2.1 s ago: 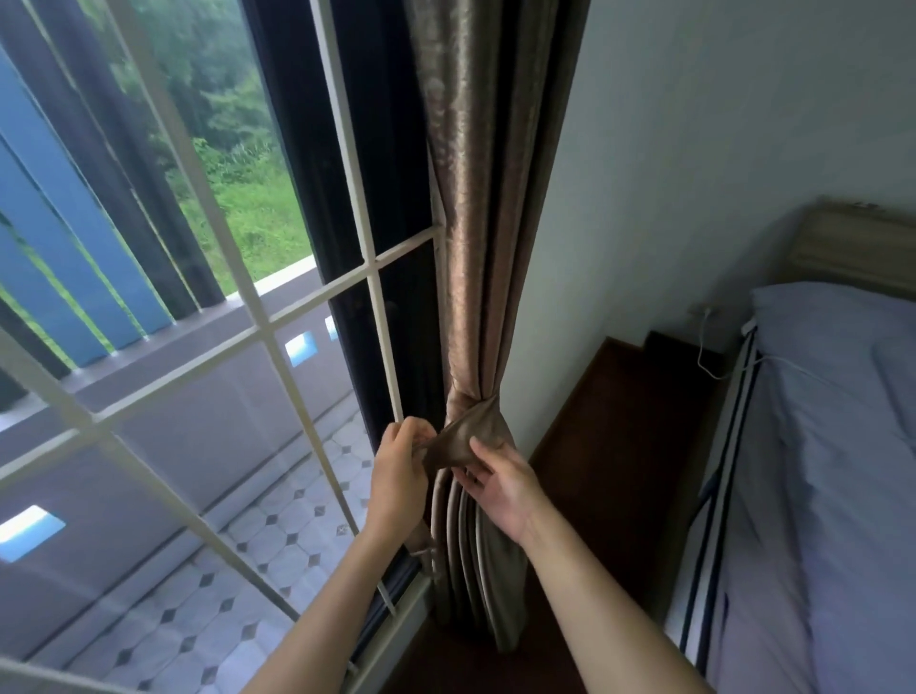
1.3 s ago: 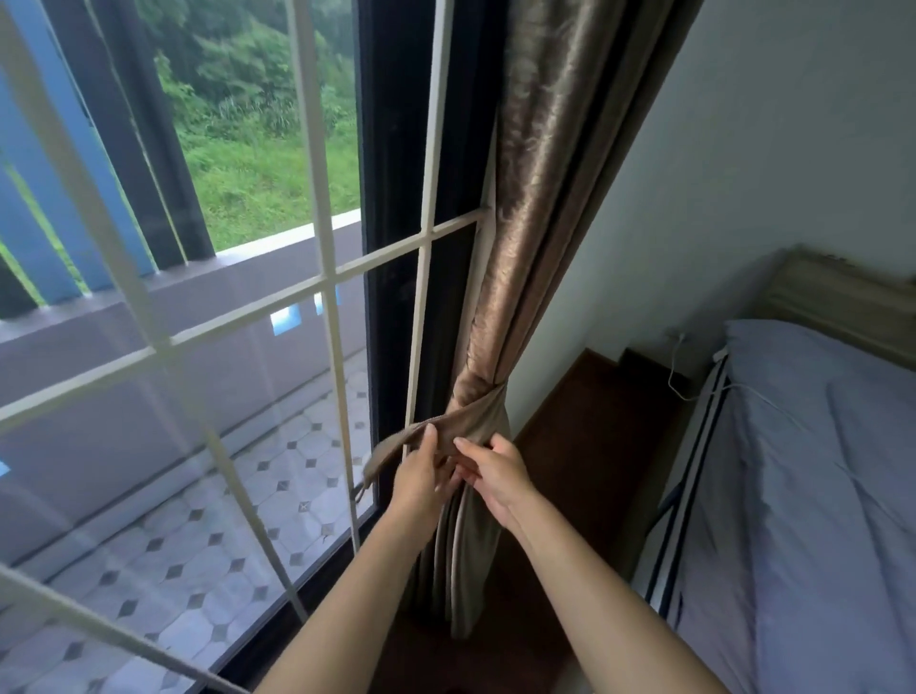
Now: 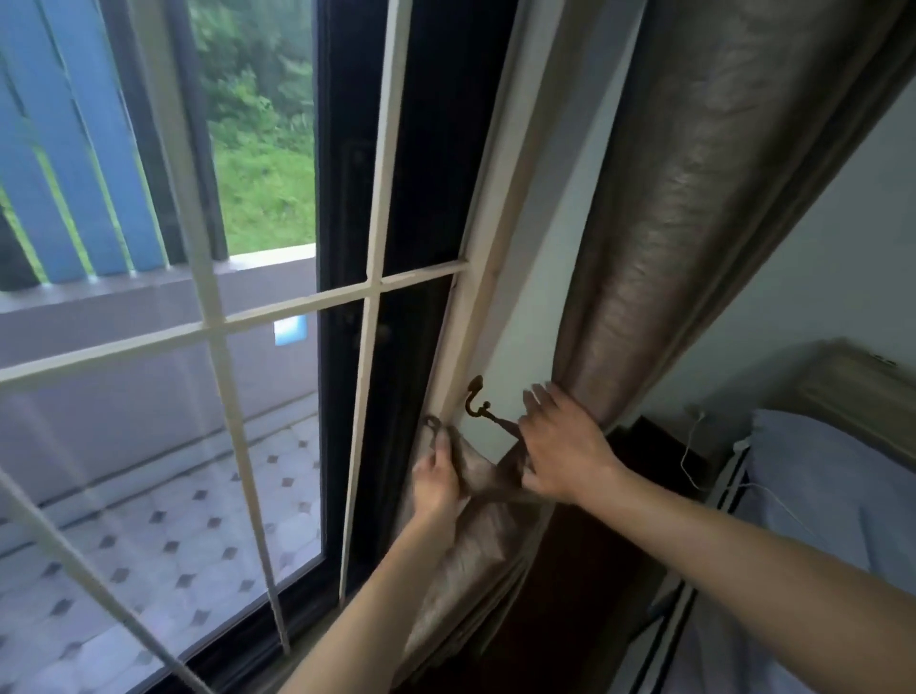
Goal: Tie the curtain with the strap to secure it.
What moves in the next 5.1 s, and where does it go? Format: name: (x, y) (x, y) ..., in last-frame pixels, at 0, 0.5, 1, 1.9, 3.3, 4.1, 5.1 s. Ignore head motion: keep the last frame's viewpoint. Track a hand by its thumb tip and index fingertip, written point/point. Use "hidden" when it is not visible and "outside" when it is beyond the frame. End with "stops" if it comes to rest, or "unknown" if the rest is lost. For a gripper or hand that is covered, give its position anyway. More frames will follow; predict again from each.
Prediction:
brown satin curtain: (651, 286) (631, 299) (614, 305) (611, 305) (559, 290) (534, 302) (483, 333)
brown fabric tieback strap: (490, 479) (506, 450) (503, 452) (502, 447) (516, 471) (520, 464) (468, 470)
left hand: (445, 433)/(458, 442) (491, 416)/(484, 386) (506, 409)/(501, 382) (494, 420)/(493, 404) (498, 478)/(497, 471) (530, 437)/(501, 434) (451, 502)/(445, 510)
right hand: (522, 461)/(531, 414) (552, 448)/(566, 438) (548, 453)/(560, 441) (546, 447)/(554, 432) (530, 476)/(536, 466) (540, 431)/(534, 424) (492, 506)/(486, 519)

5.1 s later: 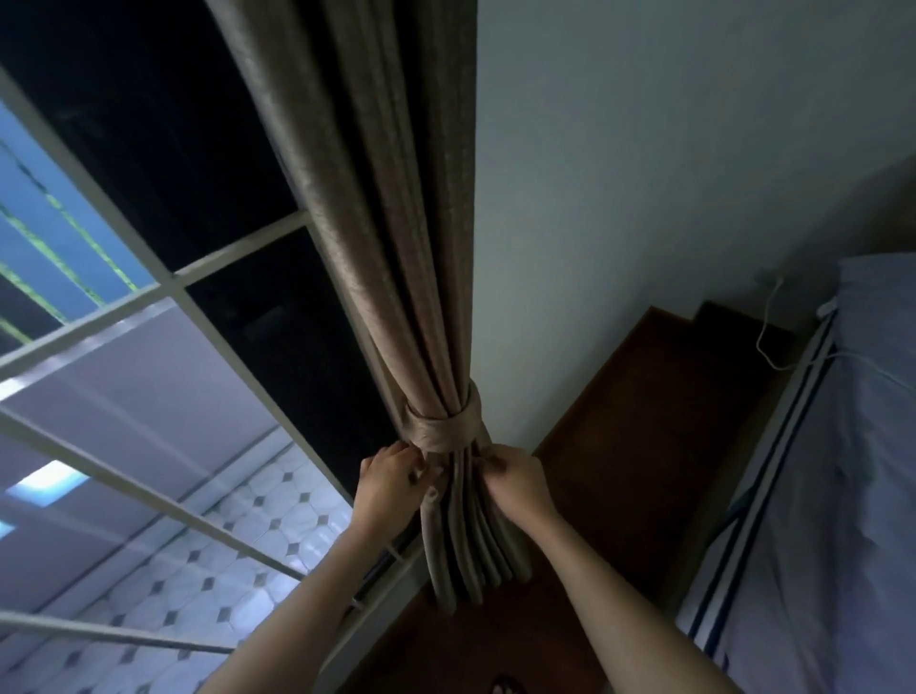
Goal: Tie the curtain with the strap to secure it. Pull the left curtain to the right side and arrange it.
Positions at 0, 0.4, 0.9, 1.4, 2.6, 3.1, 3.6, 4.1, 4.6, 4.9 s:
brown satin curtain: (418, 279) (422, 282) (425, 277) (426, 270) (433, 282) (435, 279) (456, 259) (456, 259) hidden hidden
left hand: (431, 465)/(426, 474) (391, 409)/(424, 427) (408, 414)/(405, 412) (406, 417)/(410, 412) (454, 476)/(443, 472) (428, 483)/(422, 482) (378, 532)/(372, 526) outside outside outside
right hand: (481, 458)/(478, 472) (490, 386)/(469, 418) (486, 395)/(486, 382) (483, 384)/(476, 372) (492, 458)/(486, 444) (483, 470)/(483, 473) (464, 525)/(487, 544) outside/(300, 648) outside outside

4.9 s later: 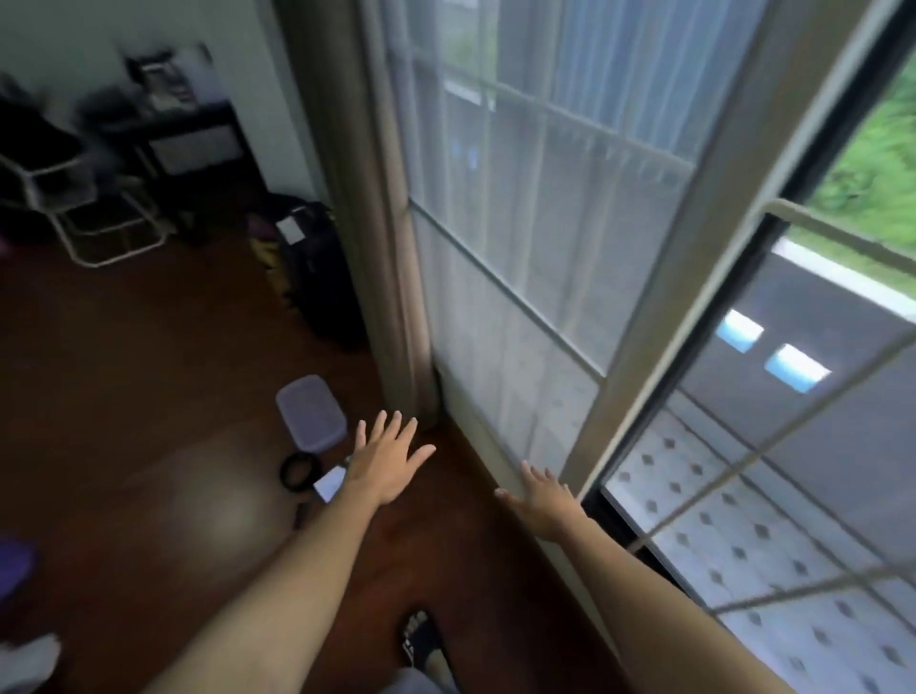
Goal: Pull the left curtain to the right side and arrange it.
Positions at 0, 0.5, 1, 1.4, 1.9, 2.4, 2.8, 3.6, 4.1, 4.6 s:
brown pleated curtain: (358, 200) (358, 200) (358, 200) (358, 200) (358, 200) outside (381, 45) (400, 41) (393, 63) (405, 64)
left hand: (429, 444)/(412, 414) (298, 327)/(280, 307) (219, 131)/(194, 100) (226, 33)/outside outside outside (262, 16)/(262, 35) (236, 69)/(263, 97) (251, 107)/(254, 103) (245, 105)/(256, 116)
right hand: (497, 488)/(526, 458) (361, 342)/(388, 313) (222, 99)/(248, 54) outside outside outside outside (281, 114)/(277, 63) (261, 153)/(245, 96) (268, 172)/(262, 119)

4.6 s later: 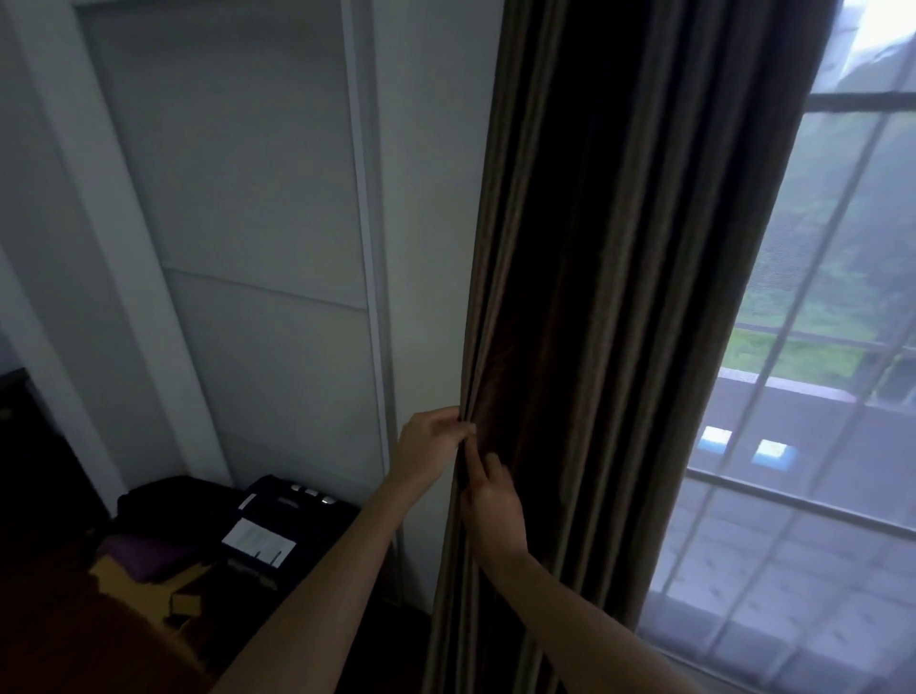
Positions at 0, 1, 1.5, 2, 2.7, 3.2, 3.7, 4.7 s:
left hand: (473, 426)/(475, 434) (472, 408)/(474, 417) (472, 413)/(482, 414) (481, 407)/(458, 435) (487, 415)/(486, 428) (491, 419)/(497, 433) (494, 424)/(492, 443) (494, 416)/(499, 425)
right hand: (476, 504)/(473, 433) (517, 450)/(521, 413) (486, 506)/(484, 432) (508, 446)/(506, 408) (557, 436)/(560, 403) (503, 488)/(500, 441) (491, 509)/(483, 459) (547, 464)/(551, 410)

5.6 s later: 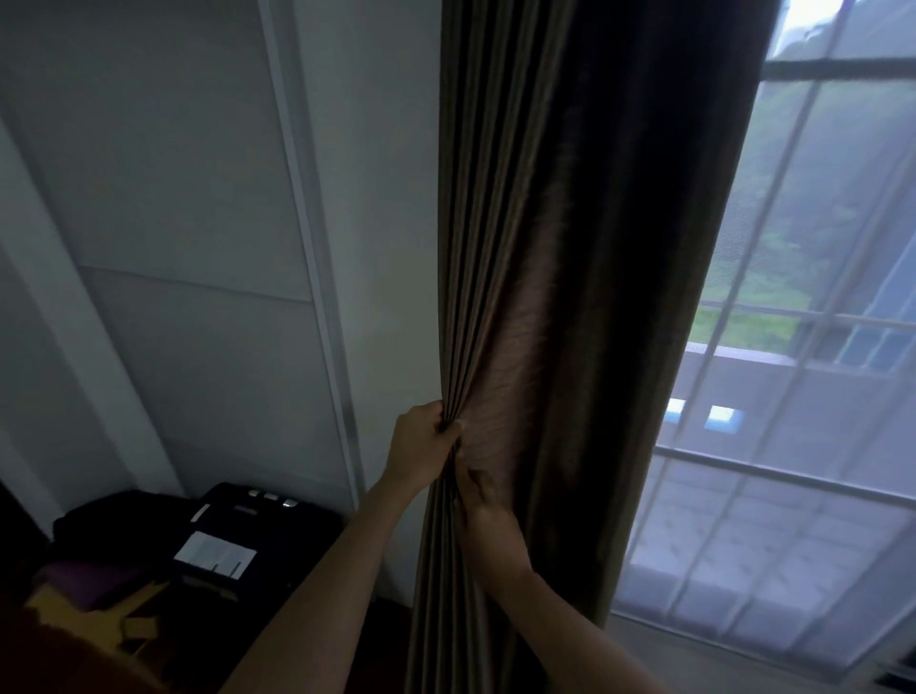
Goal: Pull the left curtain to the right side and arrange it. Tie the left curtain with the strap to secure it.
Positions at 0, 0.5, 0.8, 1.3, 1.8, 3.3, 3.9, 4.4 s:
brown pleated curtain: (565, 301) (550, 304) (530, 305) (523, 305) (534, 301) (561, 314) (550, 336) (555, 327)
left hand: (461, 420)/(455, 437) (462, 414)/(467, 412) (467, 413)/(475, 410) (472, 416)/(481, 416) (478, 416)/(485, 416) (537, 403)/(519, 425) (540, 423)/(534, 436) (537, 463)/(522, 440)
right hand: (460, 506)/(456, 453) (647, 330)/(688, 274) (604, 399)/(608, 343) (502, 481)/(500, 426) (500, 465)/(515, 446) (516, 469)/(532, 449) (527, 494)/(525, 480) (554, 449)/(575, 401)

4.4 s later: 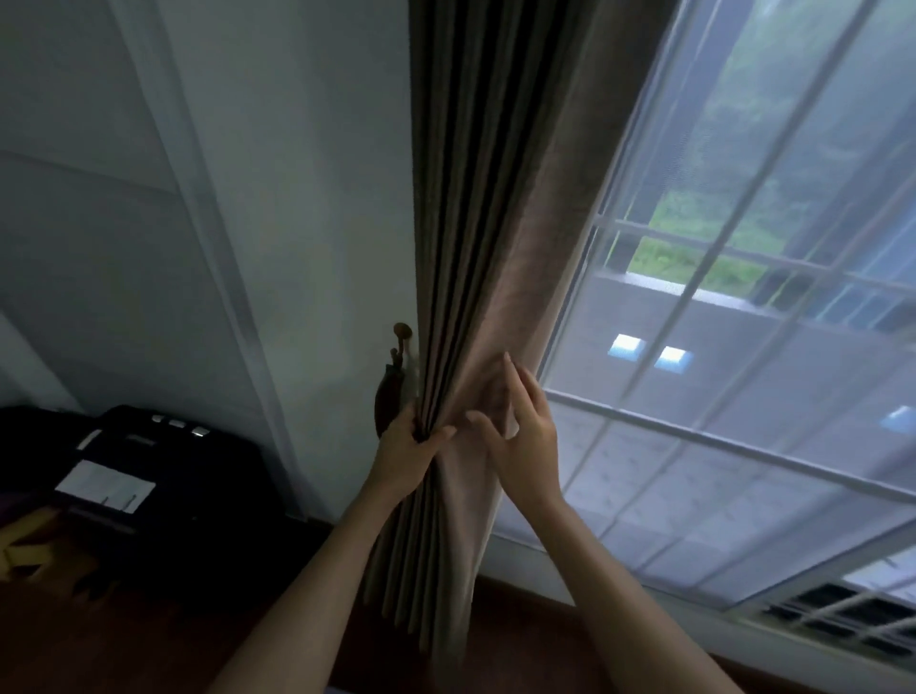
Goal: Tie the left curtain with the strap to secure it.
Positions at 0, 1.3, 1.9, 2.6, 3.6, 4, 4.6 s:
brown pleated curtain: (494, 258) (491, 278) (483, 237) (469, 246) (478, 270) (483, 266) (469, 262)
brown fabric tieback strap: (388, 401) (392, 428) (381, 432) (414, 450) (437, 473) (464, 472) (475, 472)
left hand: (454, 425)/(443, 394) (392, 389)/(374, 373) (393, 438)/(400, 447) (449, 448)/(447, 447) (461, 432)/(427, 391) (478, 440)/(446, 388) (466, 425)/(439, 398)
right hand: (474, 414)/(507, 356) (469, 414)/(488, 355) (456, 406)/(481, 349) (426, 431)/(459, 355) (437, 427)/(475, 375) (464, 425)/(457, 401) (480, 432)/(481, 415)

